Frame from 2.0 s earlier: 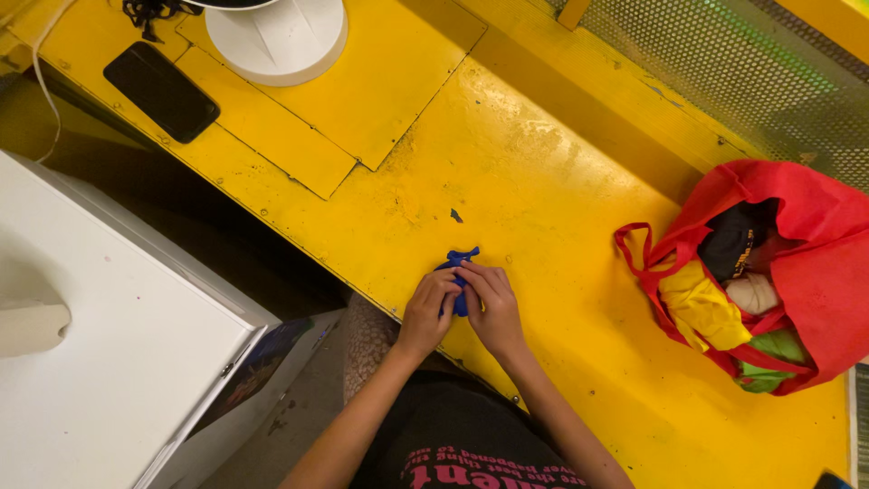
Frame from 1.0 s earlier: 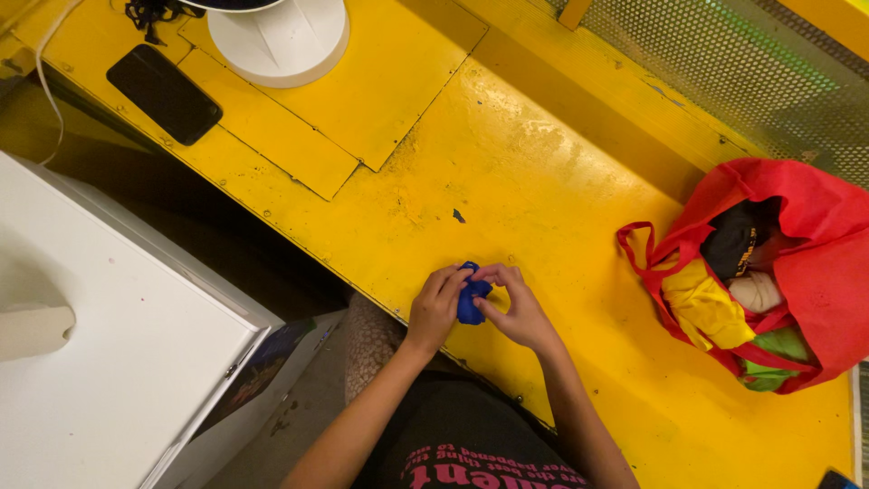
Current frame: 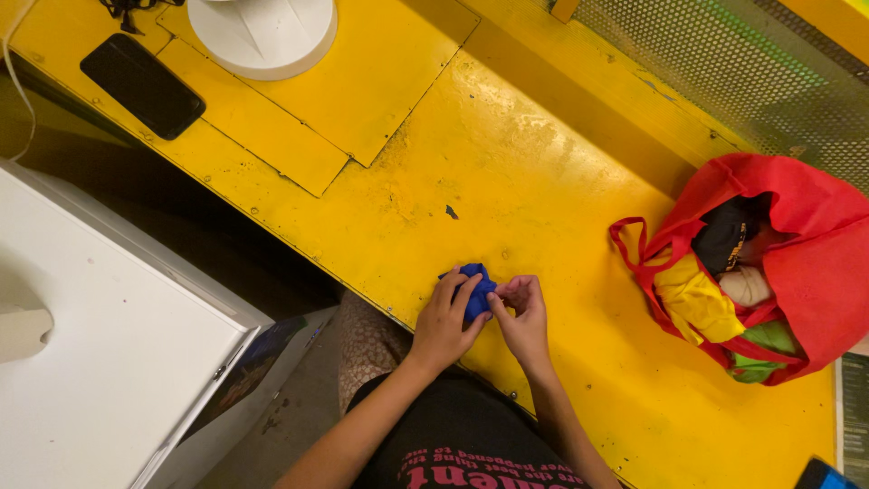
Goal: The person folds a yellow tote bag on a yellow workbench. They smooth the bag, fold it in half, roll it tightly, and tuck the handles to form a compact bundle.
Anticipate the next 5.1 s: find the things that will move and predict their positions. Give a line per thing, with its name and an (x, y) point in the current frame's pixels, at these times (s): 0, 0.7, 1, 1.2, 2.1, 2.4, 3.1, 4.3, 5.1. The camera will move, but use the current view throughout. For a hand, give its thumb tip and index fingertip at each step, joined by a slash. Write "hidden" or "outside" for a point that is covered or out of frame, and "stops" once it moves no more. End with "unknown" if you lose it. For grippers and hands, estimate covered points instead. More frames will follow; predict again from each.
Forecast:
blue bundled tote bag: (474, 292) (474, 301) (473, 298) (474, 298) (468, 293) (473, 303) (487, 288) (565, 57) (565, 57)
yellow tote bag with black lettering: (697, 299) (697, 299) (697, 299) (697, 299) (697, 299) (697, 299) (697, 299) (697, 299) (585, 307)
left hand: (486, 316)/(477, 278) (478, 307)/(471, 298) (474, 306)/(465, 299) (477, 306)/(469, 299) (465, 299)/(447, 291) (455, 310)/(441, 305) (477, 263)/(468, 258) (537, 357)/(557, 307) (529, 352)/(533, 280)
right hand: (491, 294)/(509, 287) (491, 310)/(495, 313) (495, 308)/(503, 305) (494, 311)/(498, 304) (485, 300)/(493, 320) (510, 309)/(511, 319) (528, 289)/(525, 308) outside (611, 345)/(618, 339)

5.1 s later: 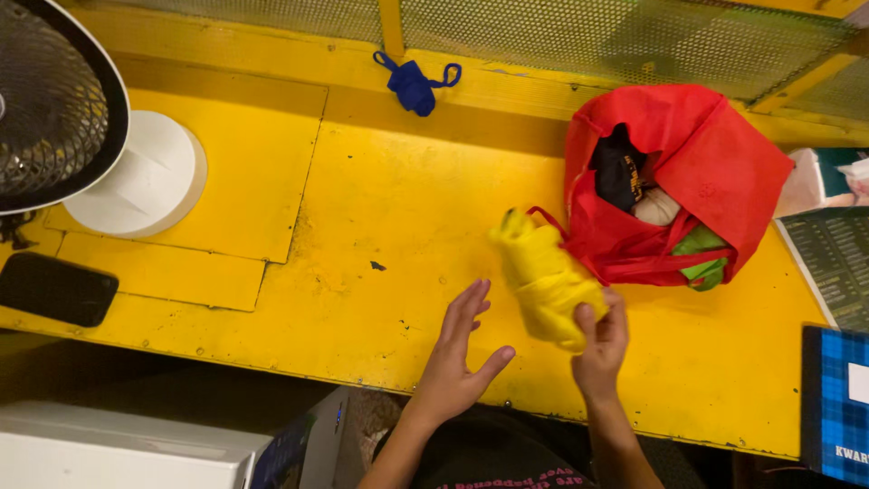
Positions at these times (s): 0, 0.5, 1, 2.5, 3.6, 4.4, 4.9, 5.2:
yellow tote bag with black lettering: (549, 281) (460, 299) (466, 325) (455, 313) (442, 254) (441, 271) (431, 263) (431, 261)
left hand: (509, 353)/(483, 287) (476, 335)/(446, 311) (451, 345)/(445, 327) (456, 341)/(447, 321) (460, 318)/(446, 303) (414, 321)/(381, 294) (346, 321)/(317, 318) (352, 319)/(353, 321)
right hand: (584, 306)/(587, 297) (490, 340)/(503, 329) (510, 309)/(522, 305) (514, 322)/(519, 313) (489, 309)/(490, 294) (493, 296)/(500, 272) (551, 266)/(562, 249) (538, 263)/(541, 260)

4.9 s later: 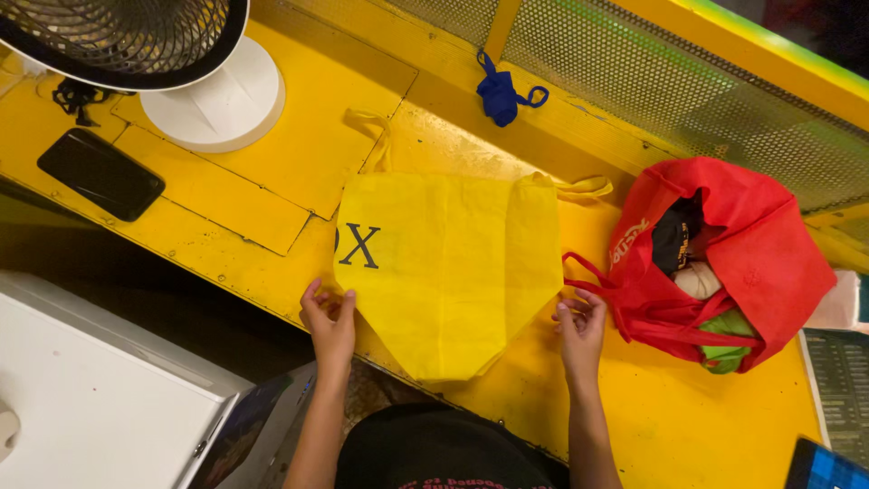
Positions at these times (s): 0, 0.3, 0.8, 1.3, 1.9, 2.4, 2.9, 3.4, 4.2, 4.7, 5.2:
yellow tote bag with black lettering: (448, 268) (449, 266) (452, 247) (455, 239) (463, 243) (463, 242) (461, 244) (459, 241) (461, 241) (461, 254) (461, 254)
left hand: (350, 295)/(324, 284) (358, 296)/(357, 298) (381, 287)/(358, 268) (354, 260)/(337, 244) (361, 262)/(347, 253) (350, 256)/(345, 251) (341, 254)/(349, 266) (351, 255)/(344, 261) (351, 255)/(349, 258) (360, 271)/(354, 282) (394, 300)/(379, 305)
right hand: (563, 307)/(577, 295) (552, 301)/(555, 299) (555, 277)/(548, 283) (562, 261)/(566, 253) (565, 253)/(567, 257) (570, 251)/(566, 253) (570, 256)/(572, 259) (562, 263)/(565, 262) (560, 250)/(572, 257) (491, 336)/(526, 307) (501, 332)/(515, 311)

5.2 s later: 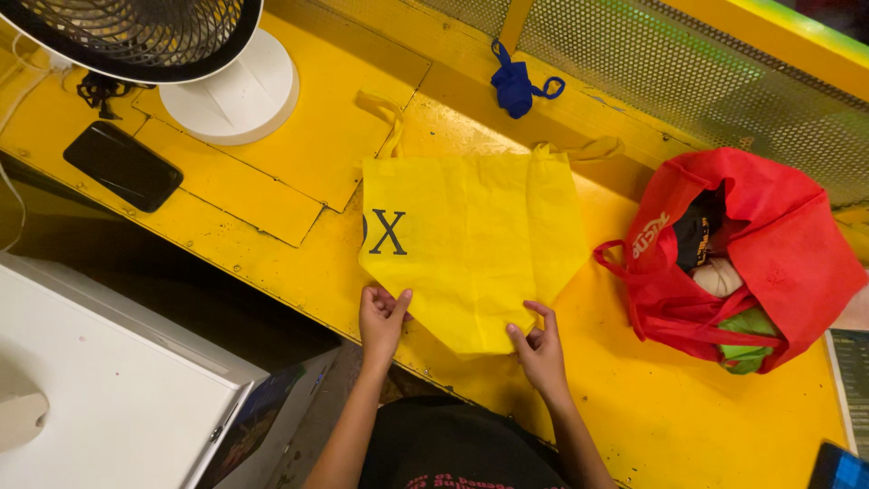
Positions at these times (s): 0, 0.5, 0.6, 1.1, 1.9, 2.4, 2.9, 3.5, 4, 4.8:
left hand: (405, 293)/(390, 298) (373, 352)/(373, 325) (416, 353)/(403, 321) (426, 428)/(395, 404) (509, 433)/(501, 381) (459, 346)/(462, 320) (485, 367)/(483, 360) (449, 299)/(453, 287) (459, 314)/(455, 292) (463, 313)/(464, 294)
right hand: (512, 328)/(527, 306) (638, 319)/(631, 344) (633, 311)/(627, 343) (501, 336)/(545, 340) (470, 394)/(495, 381) (470, 379)/(471, 345) (506, 323)/(504, 321) (478, 350)/(481, 348) (470, 366)/(475, 359) (491, 336)/(469, 309)

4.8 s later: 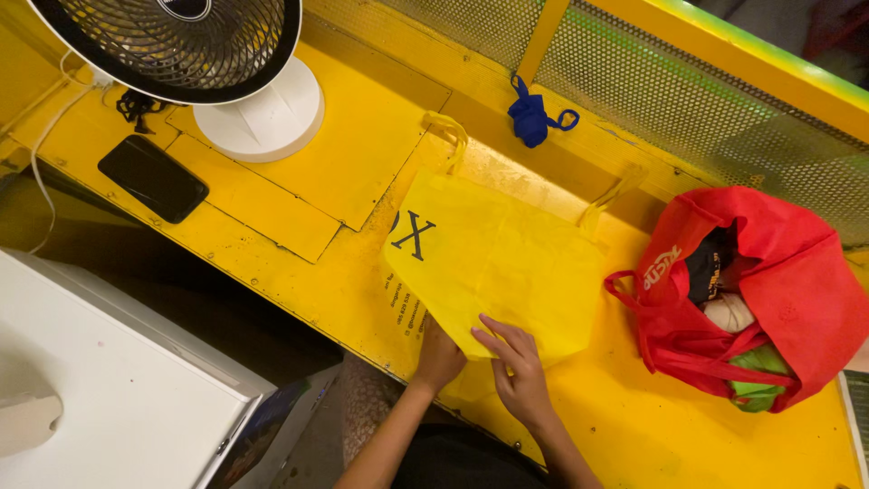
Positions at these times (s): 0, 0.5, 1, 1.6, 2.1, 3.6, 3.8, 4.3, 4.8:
left hand: (470, 335)/(472, 316) (390, 279)/(411, 277) (397, 277)/(405, 276) (376, 262)/(377, 274) (370, 254)/(367, 263) (467, 331)/(443, 284) (472, 335)/(443, 283) (473, 341)/(444, 283) (498, 361)/(482, 313)
right hand: (498, 360)/(477, 332) (452, 399)/(441, 362) (473, 397)/(462, 387) (472, 401)/(472, 394) (447, 373)/(471, 329) (466, 337)/(478, 299) (482, 318)/(496, 284) (535, 261)/(559, 234) (542, 266)/(565, 236)

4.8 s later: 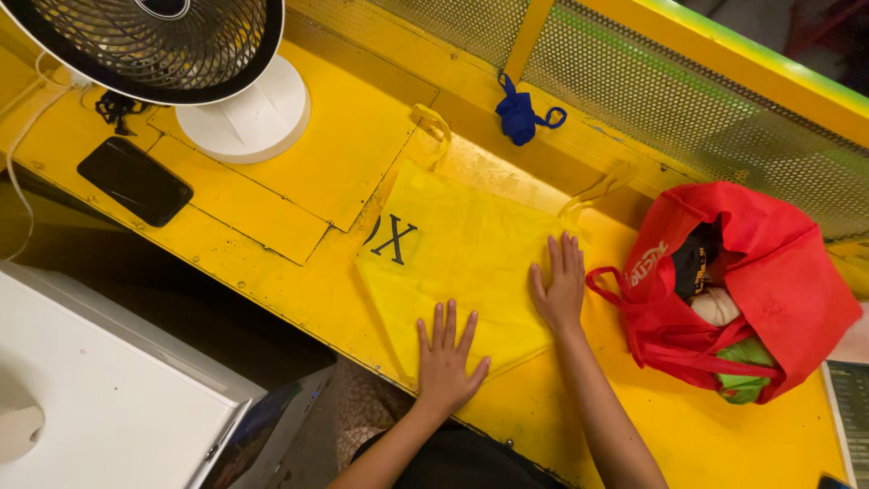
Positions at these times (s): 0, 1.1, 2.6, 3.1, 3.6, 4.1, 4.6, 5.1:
yellow tote bag with black lettering: (471, 270) (457, 249) (461, 263) (460, 262) (458, 261) (462, 259) stops
left hand: (490, 359)/(474, 312) (418, 368)/(434, 304) (440, 303)/(438, 301) (439, 298)/(434, 303) (432, 289)/(416, 297) (441, 302)/(431, 291) (484, 305)/(467, 288) (475, 290)/(463, 272)
right hand: (533, 263)/(555, 233) (487, 316)/(484, 308) (477, 312)/(480, 308) (472, 299)/(476, 307) (473, 296)/(478, 304) (482, 280)/(489, 291) (498, 252)/(502, 270) (503, 195)/(510, 206)

